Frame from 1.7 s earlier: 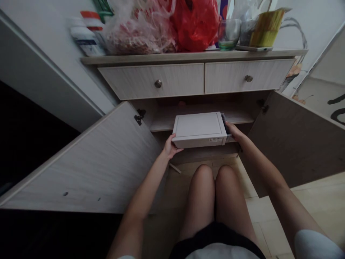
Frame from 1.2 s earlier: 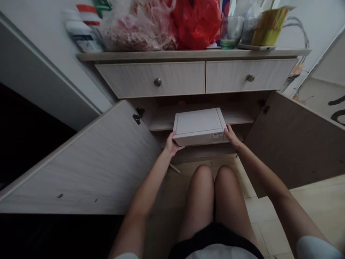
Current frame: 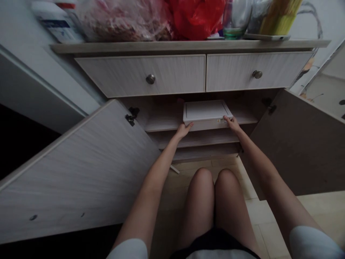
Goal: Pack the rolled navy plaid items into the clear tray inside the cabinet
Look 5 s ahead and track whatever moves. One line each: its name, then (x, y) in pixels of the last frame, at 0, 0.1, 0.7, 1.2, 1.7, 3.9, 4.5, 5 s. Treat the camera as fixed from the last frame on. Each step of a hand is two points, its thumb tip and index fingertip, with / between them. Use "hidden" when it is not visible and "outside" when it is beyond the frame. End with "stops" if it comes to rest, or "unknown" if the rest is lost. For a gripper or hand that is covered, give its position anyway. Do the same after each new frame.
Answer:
white plastic drawer case: (206, 115) (206, 115) (206, 114) (205, 110) (205, 105) (206, 108) (206, 108) hidden
light wood cabinet door: (86, 180) (86, 180) (86, 180) (86, 180) (86, 180) (145, 157) (168, 139) (167, 133)
light wood cabinet door: (298, 147) (298, 147) (298, 147) (298, 147) (298, 147) (279, 148) (248, 133) (240, 127)
right hand: (224, 114)/(224, 113) (226, 115)/(230, 111) (215, 127)/(217, 115) (212, 118)/(214, 108) (211, 113)/(213, 103) (301, 178)/(297, 175) (233, 145)/(233, 146) (214, 123)/(214, 126)

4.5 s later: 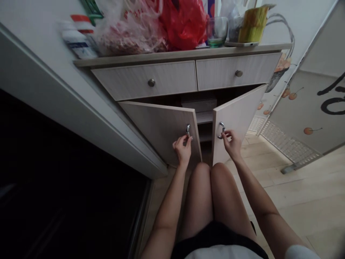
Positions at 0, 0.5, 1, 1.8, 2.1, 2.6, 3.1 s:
light wood cabinet door: (236, 124) (230, 120) stops
left hand: (190, 137)/(189, 138) (196, 124)/(196, 123) (197, 118)/(196, 118) (194, 118)/(193, 112) (177, 120)/(178, 110) (186, 125)/(184, 115) (197, 118)/(193, 113)
right hand: (223, 133)/(223, 135) (207, 118)/(207, 120) (204, 114)/(205, 116) (204, 114)/(208, 106) (213, 120)/(215, 100) (211, 123)/(211, 108) (205, 115)/(207, 112)

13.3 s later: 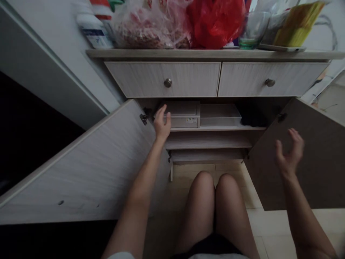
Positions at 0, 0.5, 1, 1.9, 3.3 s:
light wood cabinet door: (100, 171) (100, 171) (130, 168) (176, 138) (177, 130)
light wood cabinet door: (301, 155) (301, 155) (293, 154) (250, 134) (246, 130)

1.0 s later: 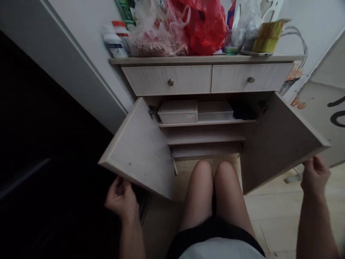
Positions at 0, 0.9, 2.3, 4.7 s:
light wood cabinet door: (139, 153) (177, 130) (177, 124) (178, 125)
light wood cabinet door: (279, 142) (242, 127) (238, 123) (237, 125)
left hand: (127, 177)/(123, 175) (200, 135)/(199, 135) (206, 118)/(205, 118) (202, 109)/(202, 120)
right hand: (303, 155)/(301, 153) (225, 122)/(224, 122) (215, 109)/(215, 109) (222, 105)/(218, 115)

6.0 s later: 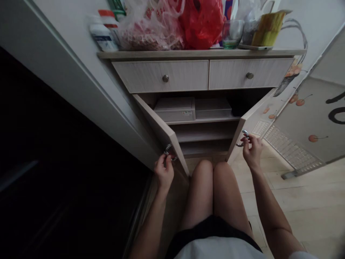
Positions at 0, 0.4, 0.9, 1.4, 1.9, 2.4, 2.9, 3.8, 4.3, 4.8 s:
clear plastic tray: (213, 109) (213, 109) (213, 109) (213, 109) (213, 109) (215, 110) (220, 124) (213, 150) (214, 152) hidden
light wood cabinet door: (164, 137) (141, 151) (121, 155) (114, 151) stops
light wood cabinet door: (248, 123) (263, 134) (286, 140) stops
left hand: (168, 156)/(168, 155) (128, 173)/(128, 173) (94, 174)/(95, 183) (166, 141)/(164, 137) (199, 112)/(199, 112) (200, 110)/(201, 112) (199, 134)/(200, 135) (192, 149)/(191, 144) (191, 149)/(192, 144) unknown
right hand: (245, 139)/(243, 137) (274, 151)/(272, 148) (320, 153)/(323, 163) (308, 148)/(304, 140) (228, 110)/(227, 110) (232, 109)/(231, 110) (241, 134)/(241, 135) (234, 159)/(235, 161) (235, 112)/(236, 110) (232, 115)/(236, 110)

